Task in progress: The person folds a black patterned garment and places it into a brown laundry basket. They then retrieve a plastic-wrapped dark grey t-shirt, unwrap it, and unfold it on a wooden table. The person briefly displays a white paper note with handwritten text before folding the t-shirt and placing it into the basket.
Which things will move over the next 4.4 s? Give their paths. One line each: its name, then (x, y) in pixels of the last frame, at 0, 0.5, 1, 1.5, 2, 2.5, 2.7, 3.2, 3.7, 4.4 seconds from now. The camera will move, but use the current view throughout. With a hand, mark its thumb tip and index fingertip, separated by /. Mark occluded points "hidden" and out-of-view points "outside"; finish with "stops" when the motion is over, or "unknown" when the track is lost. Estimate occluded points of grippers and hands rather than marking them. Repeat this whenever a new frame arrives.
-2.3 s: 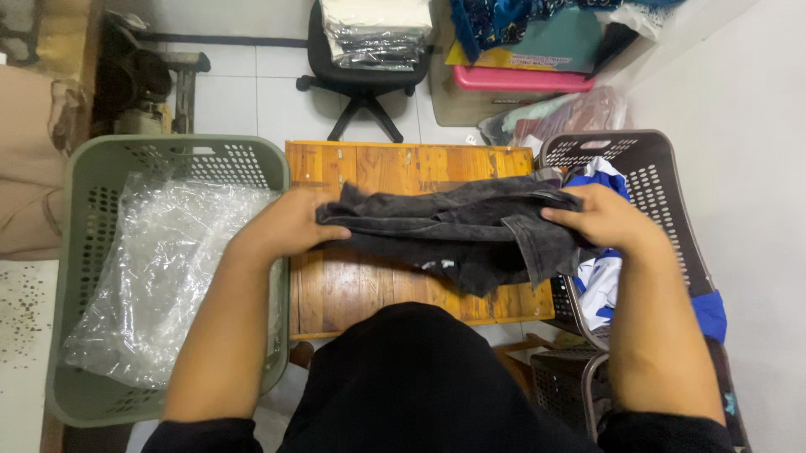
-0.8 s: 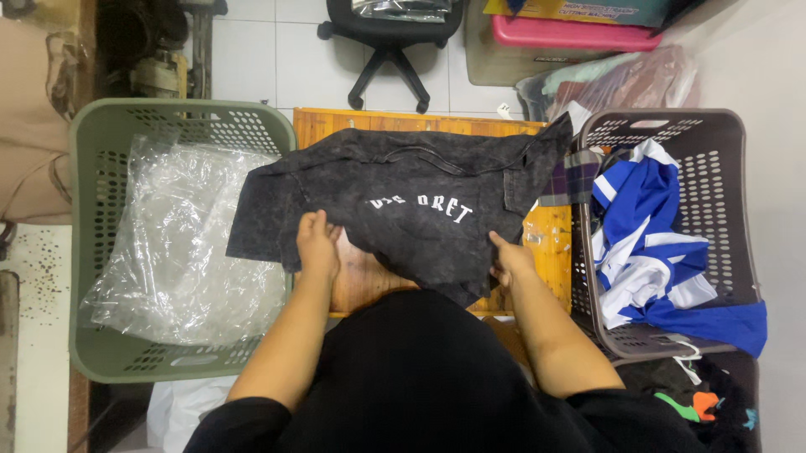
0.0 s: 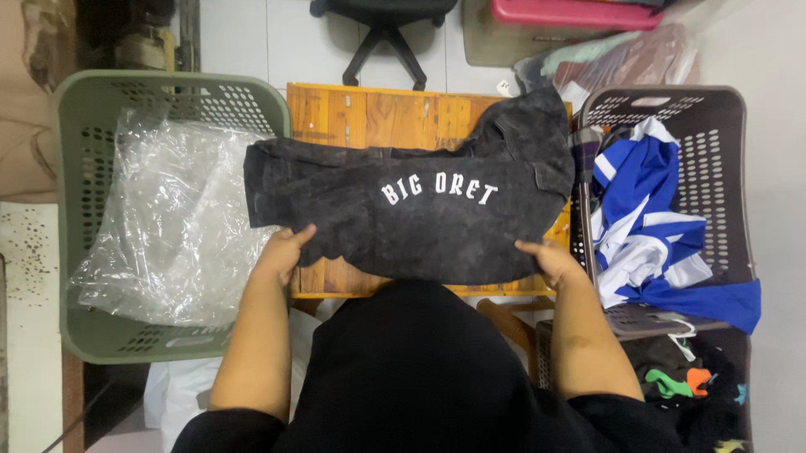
dark grey printed t-shirt: (413, 208) (416, 182) (414, 169) (424, 179) (422, 185) (425, 195) (422, 168) (425, 187) (421, 202) (424, 175)
left hand: (316, 225)/(308, 228) (307, 189)/(314, 183) (366, 180)/(346, 182) (351, 164)/(357, 151) (357, 209)/(333, 197) (327, 203)/(323, 197) (325, 179)/(316, 165) (313, 188)/(311, 167) (314, 211)/(309, 199) (308, 180)/(305, 175)
right hand: (512, 239)/(517, 234) (531, 198)/(530, 188) (500, 208)/(500, 212) (510, 223)/(510, 198) (513, 200)/(533, 194) (530, 195)/(530, 191) (532, 185)/(538, 163) (564, 173)/(557, 158) (530, 199)/(531, 192) (559, 180)/(568, 169)

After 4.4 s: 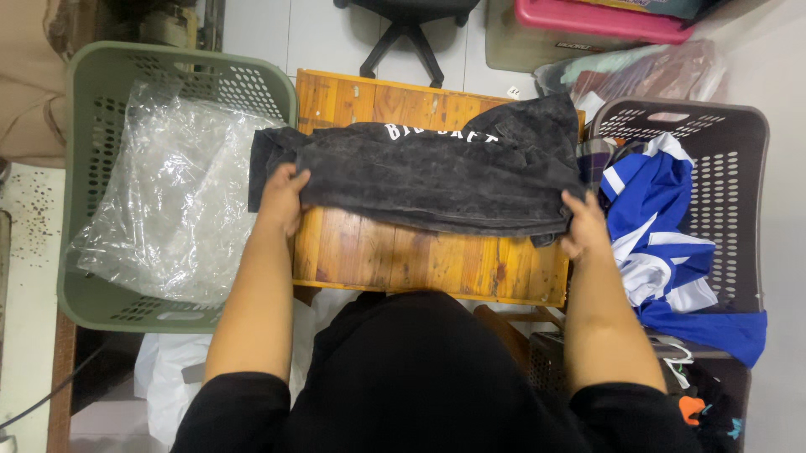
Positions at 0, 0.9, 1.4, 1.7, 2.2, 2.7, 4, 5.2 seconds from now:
dark grey printed t-shirt: (422, 174) (419, 175) (417, 177) (405, 178) (396, 183) (397, 181) (409, 177) (427, 186)
left hand: (306, 168)/(304, 163) (320, 207)/(311, 204) (333, 200)/(322, 206) (292, 204)/(278, 187) (275, 204)/(276, 187) (232, 202)/(230, 182) (353, 190)/(361, 208) (361, 203)/(347, 175)
right hand: (559, 191)/(570, 180) (466, 239)/(472, 229) (372, 222)/(370, 194) (414, 194)/(396, 179) (420, 206)/(421, 211) (428, 203)/(420, 187) (423, 213)/(412, 199) (410, 236)/(409, 214)

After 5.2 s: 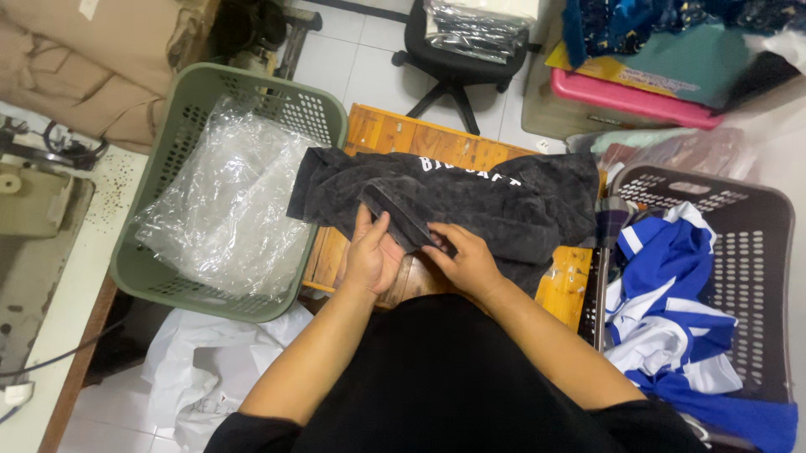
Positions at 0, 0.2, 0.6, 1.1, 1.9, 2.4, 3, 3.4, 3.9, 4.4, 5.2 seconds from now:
dark grey printed t-shirt: (447, 205) (441, 210) (440, 216) (442, 211) (448, 207) (444, 201) (447, 211) (445, 215) (442, 233) (444, 234) (448, 236)
left hand: (387, 210)/(380, 185) (395, 219)/(373, 188) (370, 209)/(374, 199) (411, 218)/(422, 227) (332, 157)/(331, 171) (307, 173)/(309, 180) (305, 204)/(307, 207) (337, 229)/(337, 236) (370, 272)/(338, 255) (320, 274)/(322, 271) (421, 249)/(422, 242)
right hand: (426, 248)/(427, 228) (428, 246)/(427, 236) (446, 230)/(441, 232) (443, 229)/(438, 219) (478, 239)/(477, 232) (526, 236)/(521, 237) (551, 238)/(537, 241) (544, 255)/(538, 260) (524, 244)/(532, 261) (536, 266)/(551, 281) (489, 248)/(482, 238)

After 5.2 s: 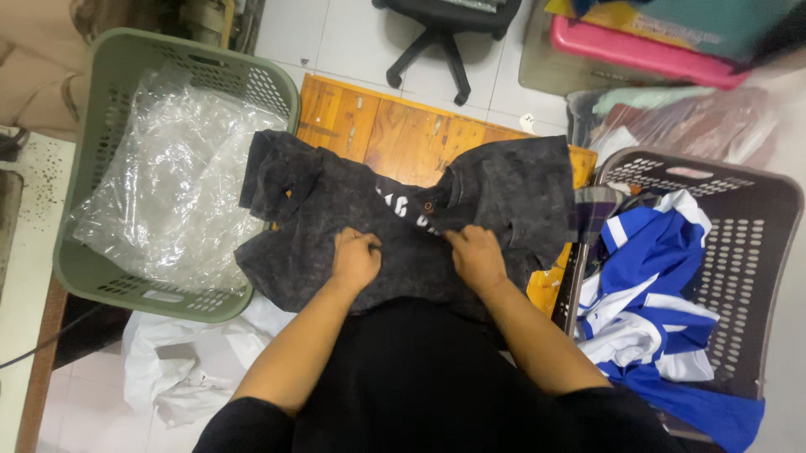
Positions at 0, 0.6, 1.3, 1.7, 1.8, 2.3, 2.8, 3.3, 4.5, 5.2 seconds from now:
dark grey printed t-shirt: (409, 233) (401, 232) (374, 241) (348, 292) (353, 305) (329, 355) (316, 388) (318, 385) (373, 316) (365, 350)
left hand: (378, 249)/(381, 239) (379, 239)/(379, 221) (336, 227)/(316, 219) (366, 241)/(360, 212) (354, 243)/(350, 242) (353, 306)/(305, 287) (338, 324)/(284, 303) (335, 325)/(290, 310) (319, 282)/(310, 251) (366, 352)/(409, 334)
right hand: (454, 245)/(447, 234) (443, 214)/(444, 193) (427, 203)/(419, 203) (420, 238)/(408, 236) (422, 244)/(412, 247) (405, 296)/(390, 290) (351, 379)/(351, 365) (389, 333)/(371, 308) (473, 294)/(500, 260) (355, 397)/(432, 367)

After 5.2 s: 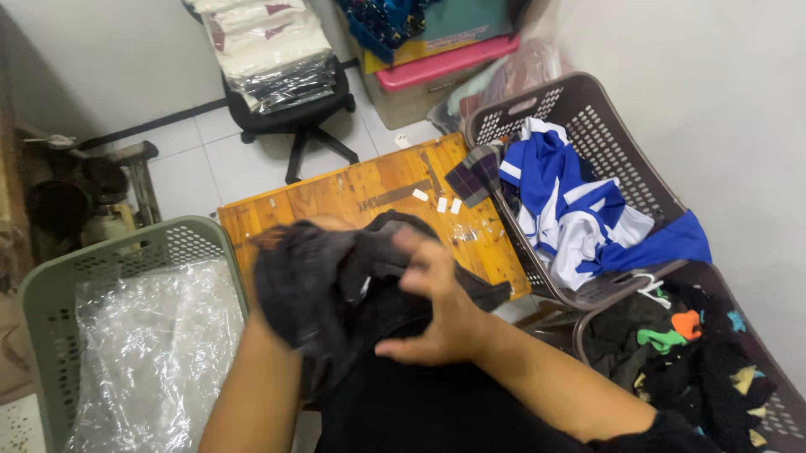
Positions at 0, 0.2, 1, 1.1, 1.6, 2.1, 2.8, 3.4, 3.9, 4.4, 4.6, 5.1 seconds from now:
dark grey printed t-shirt: (353, 287) (249, 344) (319, 264) (362, 252) (603, 221) (673, 217) outside (776, 420) outside outside outside hidden
left hand: (344, 267)/(369, 253) (299, 323)/(334, 329) (399, 417)/(422, 372) (428, 431)/(451, 384) (513, 348)/(533, 287) (700, 255)/(689, 211) (742, 272)/(736, 264) (648, 289)/(644, 278) (494, 296)/(483, 279) (480, 321)/(485, 286) (482, 320)/(488, 288) (430, 321)/(419, 293)
right hand: (380, 348)/(400, 269) (362, 298)/(380, 229) (443, 330)/(492, 235) (468, 325)/(519, 237) (545, 233)/(571, 197) (644, 241)/(667, 223) outside (781, 380)/outside (723, 415)/(739, 422) (741, 428)/(734, 431) (754, 435)/(738, 442) (753, 315)/(768, 309)

